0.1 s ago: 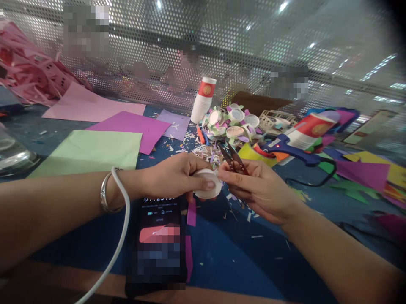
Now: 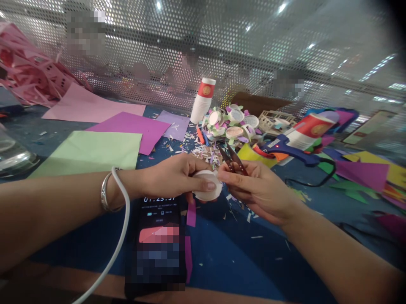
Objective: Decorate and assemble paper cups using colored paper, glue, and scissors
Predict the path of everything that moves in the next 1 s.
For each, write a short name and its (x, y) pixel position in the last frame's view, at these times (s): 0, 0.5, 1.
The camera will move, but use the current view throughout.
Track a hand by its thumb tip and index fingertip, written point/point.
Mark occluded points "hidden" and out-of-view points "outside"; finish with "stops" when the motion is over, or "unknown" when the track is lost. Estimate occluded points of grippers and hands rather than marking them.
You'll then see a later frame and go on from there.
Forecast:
white round paper cup base: (207, 185) (206, 172) (207, 173)
small dark scissors: (233, 160) (222, 165) (222, 168)
left hand: (219, 188)/(214, 194) (220, 172)/(219, 176) (217, 176)/(218, 181)

